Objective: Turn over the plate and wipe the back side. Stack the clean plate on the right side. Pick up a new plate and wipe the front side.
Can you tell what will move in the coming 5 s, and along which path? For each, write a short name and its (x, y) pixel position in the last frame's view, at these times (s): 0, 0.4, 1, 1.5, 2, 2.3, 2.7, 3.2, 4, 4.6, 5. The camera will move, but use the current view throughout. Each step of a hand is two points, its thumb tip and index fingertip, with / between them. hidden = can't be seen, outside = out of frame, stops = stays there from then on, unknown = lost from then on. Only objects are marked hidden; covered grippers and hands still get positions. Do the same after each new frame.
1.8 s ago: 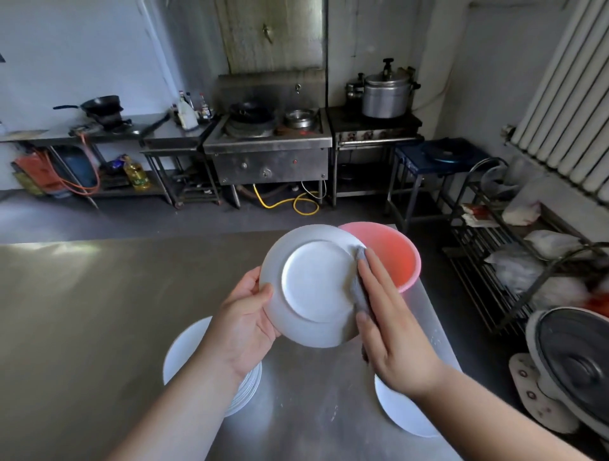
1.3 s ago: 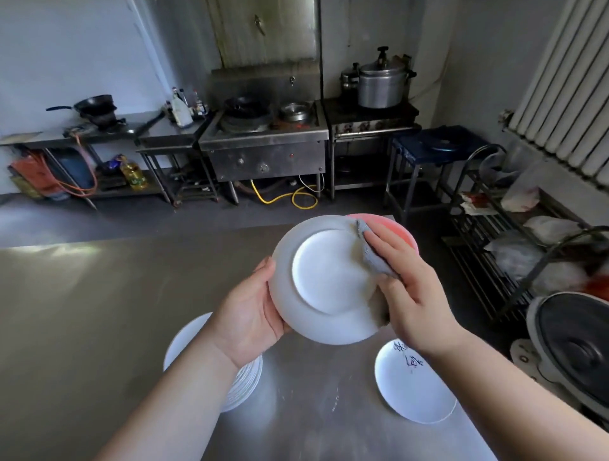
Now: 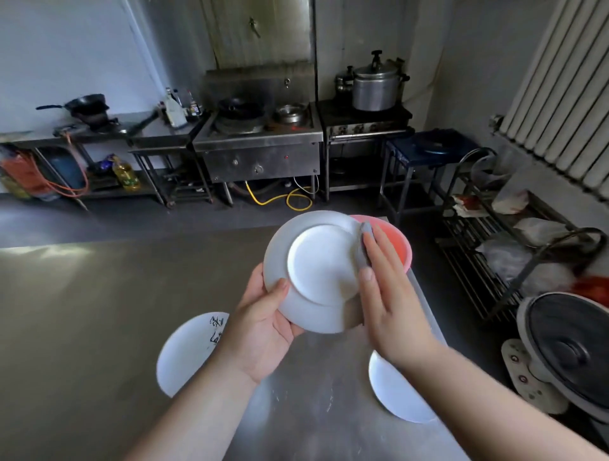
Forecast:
white plate with calligraphy: (322, 272) (329, 275) (345, 258) (397, 324) (433, 364) (424, 380) (410, 380) (411, 375) (403, 374) stops
white plate with calligraphy: (192, 352) (192, 352) (192, 352) (192, 352) (192, 352) (192, 352) (192, 352) (192, 352) (209, 352) (208, 351) (259, 354)
gray cleaning cloth: (363, 251) (369, 241) (389, 268) (461, 326) (501, 408) (475, 385) (451, 381) (456, 371) (247, 345) (236, 342) (299, 350)
left hand: (292, 280)/(294, 254) (301, 283)/(304, 250) (333, 279)/(328, 259) (368, 331)/(370, 299) (370, 333)/(409, 352) (387, 376)/(390, 372) (378, 374)/(362, 356) (379, 366)/(365, 348) (163, 351)/(156, 358) (160, 350)/(156, 354) (210, 349)/(204, 358)
right hand: (364, 266)/(371, 231) (380, 250)/(367, 226) (349, 294)/(375, 255) (440, 304)/(461, 332) (485, 347)/(486, 394) (475, 385)/(465, 379) (448, 378)/(443, 366) (446, 369)/(461, 374) (239, 346)/(248, 346) (237, 344)/(238, 344) (297, 349)/(298, 351)

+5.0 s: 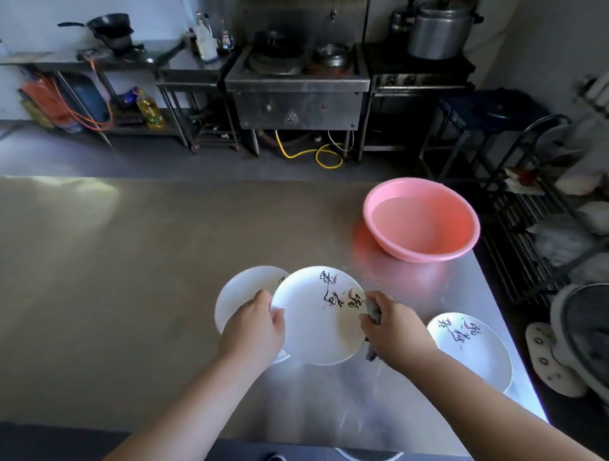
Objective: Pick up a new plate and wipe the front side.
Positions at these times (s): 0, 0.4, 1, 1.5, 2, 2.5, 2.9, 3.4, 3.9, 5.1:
white plate with calligraphy: (320, 315) (372, 370) (369, 369) (371, 364) (372, 365) (371, 365) (370, 364) (368, 365) (371, 363) (367, 359)
gray cleaning cloth: (372, 318) (417, 375) (390, 341) (376, 355) (377, 384) (383, 388) (391, 387) (389, 360) (393, 362) (400, 380)
left hand: (274, 305)/(268, 313) (334, 365)/(332, 364) (341, 383)/(328, 345) (345, 387)/(333, 351) (345, 386)/(334, 352) (343, 387)/(333, 351) (342, 385)/(332, 350) (340, 386)/(332, 349) (355, 395)/(347, 357) (352, 397)/(346, 377)
right hand: (370, 317)/(371, 319) (416, 374)/(415, 368) (384, 357)/(384, 331) (343, 386)/(353, 344) (355, 431)/(357, 383) (371, 430)/(378, 392) (379, 427)/(392, 397) (381, 389)/(388, 346) (384, 384)/(391, 349) (376, 402)/(390, 368)

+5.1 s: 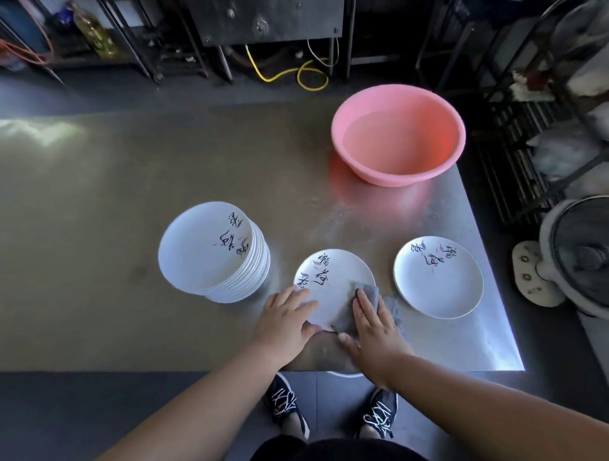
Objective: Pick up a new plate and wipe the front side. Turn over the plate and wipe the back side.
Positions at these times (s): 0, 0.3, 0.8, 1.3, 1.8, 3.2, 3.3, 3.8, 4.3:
white plate with calligraphy: (335, 290) (332, 290) (333, 289) (331, 288) (329, 284) (338, 243) (340, 240) (349, 196) (353, 164)
gray cleaning cloth: (365, 308) (363, 308) (360, 315) (363, 302) (361, 286) (381, 271) (393, 273) (388, 160) (373, 170)
left hand: (317, 326)/(314, 308) (323, 333)/(318, 317) (310, 328)/(312, 304) (322, 329)/(320, 311) (319, 323)/(318, 319) (295, 232)/(298, 248) (274, 217)/(296, 237) (306, 198)/(315, 168) (316, 166)/(321, 131)
right hand: (338, 330)/(357, 296) (337, 334)/(356, 295) (336, 340)/(355, 302) (336, 326)/(356, 292) (339, 306)/(358, 279) (389, 223)/(381, 243) (396, 230)/(395, 235) (402, 150)/(387, 121) (346, 245)/(352, 160)

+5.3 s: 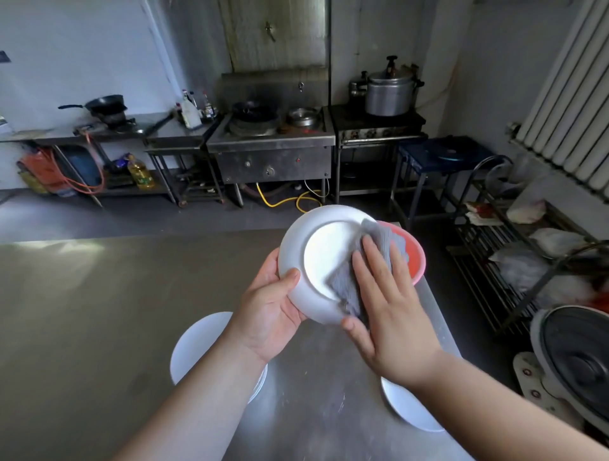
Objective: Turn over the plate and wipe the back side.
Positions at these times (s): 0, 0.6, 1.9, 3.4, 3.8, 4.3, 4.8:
white plate with calligraphy: (334, 264) (336, 265) (352, 261) (333, 268) (347, 265) (415, 332) (451, 371)
gray cleaning cloth: (365, 266) (376, 269) (386, 276) (370, 277) (382, 282) (489, 394) (519, 440)
left hand: (303, 271)/(308, 245) (298, 271)/(304, 242) (321, 273)/(325, 246) (304, 272)/(306, 245) (326, 276)/(325, 250) (377, 330)/(381, 301) (384, 341)/(415, 352)
right hand: (340, 311)/(359, 256) (373, 298)/(386, 249) (378, 297)/(399, 256) (352, 313)/(378, 259) (351, 316)/(369, 268) (470, 326)/(464, 340) (506, 360)/(491, 397)

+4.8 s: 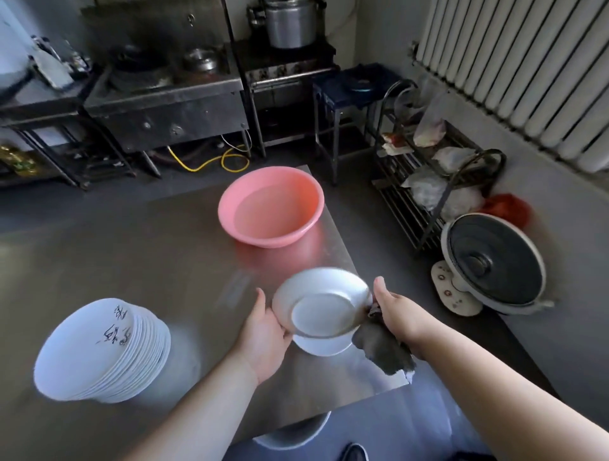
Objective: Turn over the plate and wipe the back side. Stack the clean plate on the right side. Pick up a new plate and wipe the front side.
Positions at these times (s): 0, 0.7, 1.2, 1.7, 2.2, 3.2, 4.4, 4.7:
white plate with calligraphy: (322, 302) (324, 319) (323, 317) (307, 317) stops
white plate with calligraphy: (84, 349) (84, 349) (84, 349) (84, 349) (90, 345) (141, 336) (229, 363) (235, 361)
gray cleaning cloth: (383, 346) (363, 322) (361, 305) (254, 288) (133, 322) (191, 339) (231, 333) (239, 345)
left hand: (264, 289)/(301, 291) (291, 322)/(281, 315) (295, 319)/(284, 314) (174, 301)/(172, 294) (39, 357)/(34, 358) (87, 346)/(87, 343) (201, 382)/(192, 356) (207, 387)/(199, 353)
right hand: (373, 279)/(363, 315) (359, 308)/(352, 295) (355, 299)/(365, 299) (237, 290)/(248, 271) (123, 324)/(139, 323) (185, 318)/(184, 311) (239, 345)/(231, 327) (212, 375)/(219, 344)

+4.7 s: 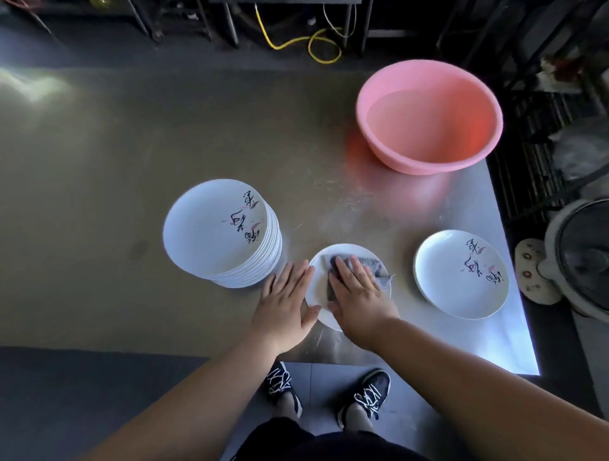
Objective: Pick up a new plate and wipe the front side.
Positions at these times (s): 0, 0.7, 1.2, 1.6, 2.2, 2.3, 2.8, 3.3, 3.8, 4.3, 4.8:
white plate with calligraphy: (347, 287) (348, 285) (348, 285) (347, 284) (346, 281) (346, 279) (344, 281) (343, 283) (349, 278) (343, 281) (346, 273)
gray cleaning cloth: (360, 275) (360, 294) (359, 312) (369, 314) (373, 273) (372, 270) (373, 277) (377, 312) (379, 296) (372, 280) (378, 268)
left hand: (316, 303)/(309, 267) (320, 306)/(308, 268) (319, 307)/(309, 270) (318, 303)/(308, 267) (318, 303)/(307, 266) (320, 302)/(306, 267) (324, 311)/(323, 289) (339, 327)/(325, 304) (328, 316)/(329, 294) (335, 322)/(330, 285) (326, 311)/(332, 293)
right hand: (330, 297)/(333, 265) (327, 336)/(334, 290) (336, 367)/(344, 320) (346, 362)/(360, 321) (357, 300)/(372, 262) (357, 295)/(371, 259) (358, 307)/(371, 269) (345, 341)/(365, 297) (355, 324)/(370, 287) (360, 305)/(369, 269) (361, 293)/(373, 264)

